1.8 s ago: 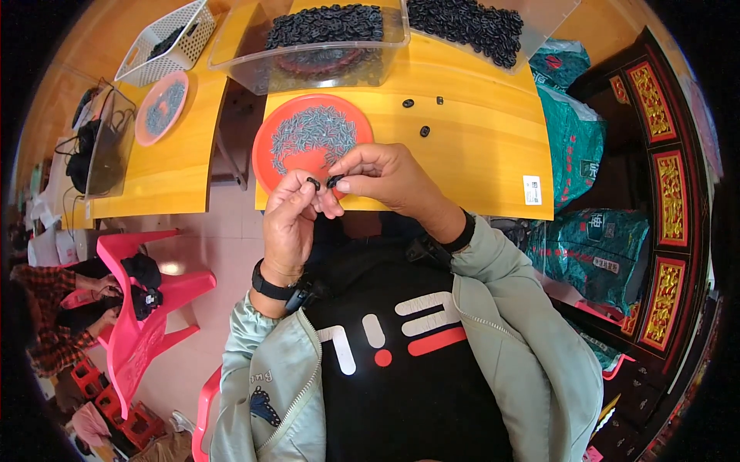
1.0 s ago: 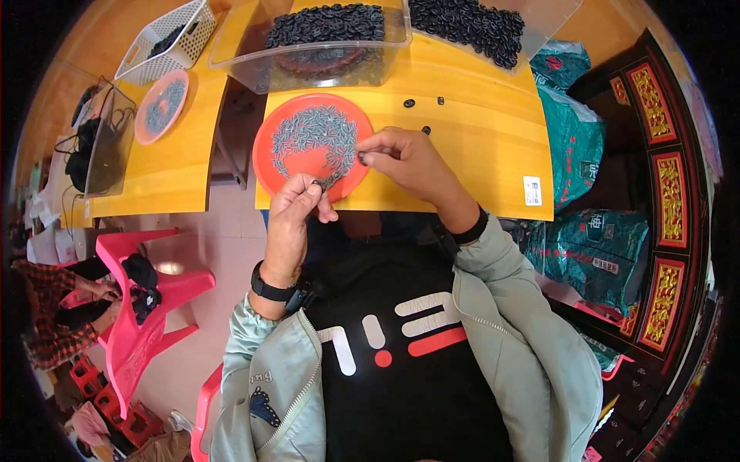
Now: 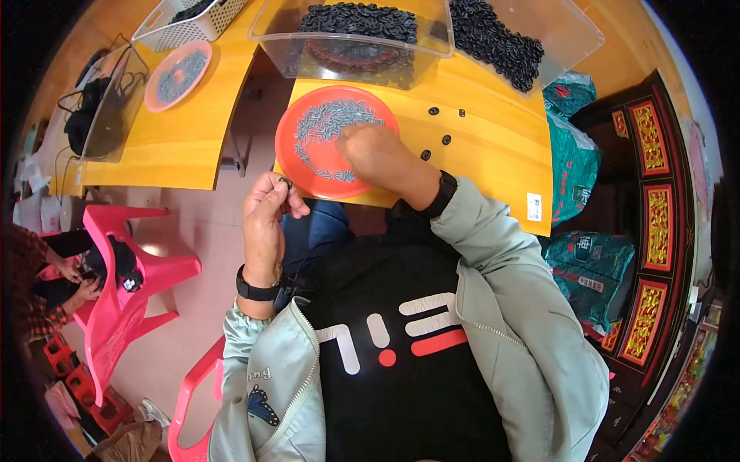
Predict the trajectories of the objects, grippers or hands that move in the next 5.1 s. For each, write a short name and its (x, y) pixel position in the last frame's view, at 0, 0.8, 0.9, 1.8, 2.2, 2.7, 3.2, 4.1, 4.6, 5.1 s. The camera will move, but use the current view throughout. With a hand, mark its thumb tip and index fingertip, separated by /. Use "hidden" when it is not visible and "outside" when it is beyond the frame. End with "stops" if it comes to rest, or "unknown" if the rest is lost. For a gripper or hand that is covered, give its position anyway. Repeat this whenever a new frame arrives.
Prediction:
small black plastic cord-lock plunger: (284, 182) (285, 182) (285, 182) (286, 181) (288, 181) (312, 181) (326, 182) (327, 183) (325, 180) (330, 186)
tiny metal spring: hidden hidden hidden hidden hidden (342, 157) (331, 173) (329, 178) (329, 178) (334, 183)
right hand: (347, 157)/(349, 153) (360, 138)/(351, 137) (361, 138)/(354, 136) (342, 168)/(342, 167) (344, 158)/(342, 154) (351, 159)/(344, 160) (343, 172)/(337, 173) (340, 177)/(337, 178) (339, 174)/(333, 177) (344, 179)/(341, 179)

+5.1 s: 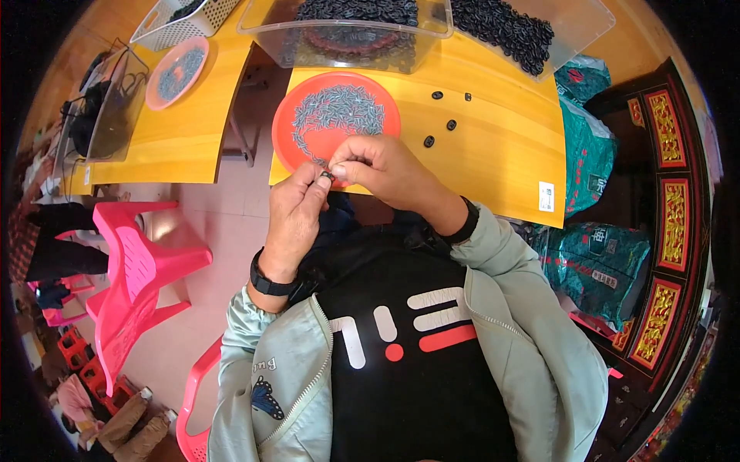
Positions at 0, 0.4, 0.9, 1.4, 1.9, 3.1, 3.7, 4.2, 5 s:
black oval plastic cord-lock shell: (429, 141) (429, 141) (429, 141) (429, 141) (429, 141) (430, 145) (389, 142) (369, 148) (370, 155)

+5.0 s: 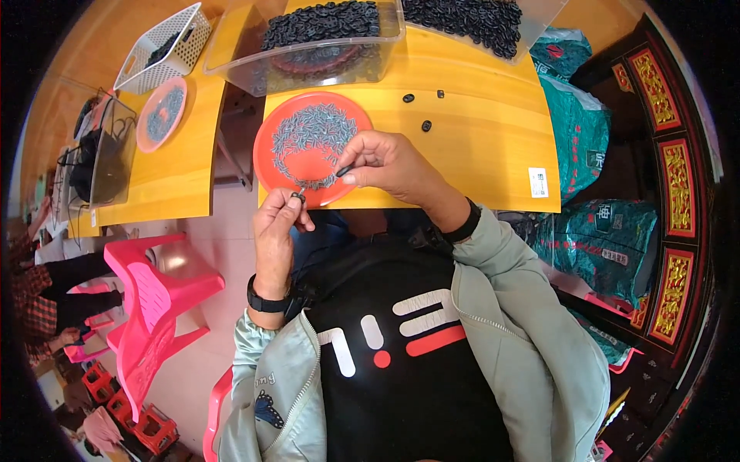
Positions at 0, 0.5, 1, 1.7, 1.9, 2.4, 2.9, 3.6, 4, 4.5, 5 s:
small black plastic cord-lock plunger: (300, 194) (302, 191) (293, 189) (294, 188) (295, 188) (296, 187) (297, 187) (295, 189) (295, 187) (281, 183) (289, 175)
black oval plastic cord-lock shell: (343, 171) (307, 166) (299, 169) (294, 179) (293, 180) (295, 180) (298, 175) (294, 182) (294, 181) stops
right hand: (347, 182)/(344, 166) (314, 165)/(312, 157) (313, 167)/(308, 162) (307, 176)/(301, 169) (308, 179)/(302, 174) (308, 179)/(303, 174) (312, 177)/(308, 169) (308, 184)/(303, 175) (311, 183)/(304, 172) (315, 171)/(301, 165) (313, 169)/(302, 172)

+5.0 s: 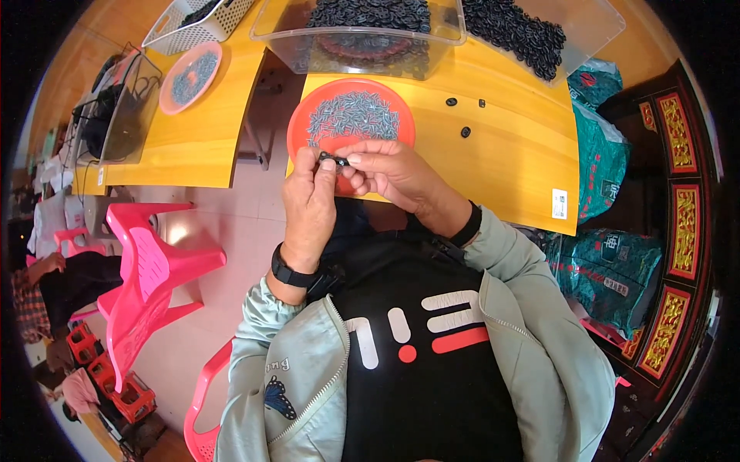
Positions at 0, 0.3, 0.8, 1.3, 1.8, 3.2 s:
small black plastic cord-lock plunger: (326, 157) (330, 145) (347, 137) (362, 129) (351, 158) (328, 156)
black oval plastic cord-lock shell: (341, 161) (345, 147) (370, 131) (369, 127) (357, 157) (335, 154)
left hand: (327, 161)/(333, 162) (334, 151)/(335, 153) (333, 130)/(345, 141) (367, 132)/(371, 132) (354, 161)/(348, 160) (333, 159)/(331, 153)
right hand: (353, 155)/(339, 157) (355, 144)/(342, 149) (383, 123)/(374, 129) (378, 124)/(370, 126) (368, 153)/(368, 155) (377, 135)/(370, 128)

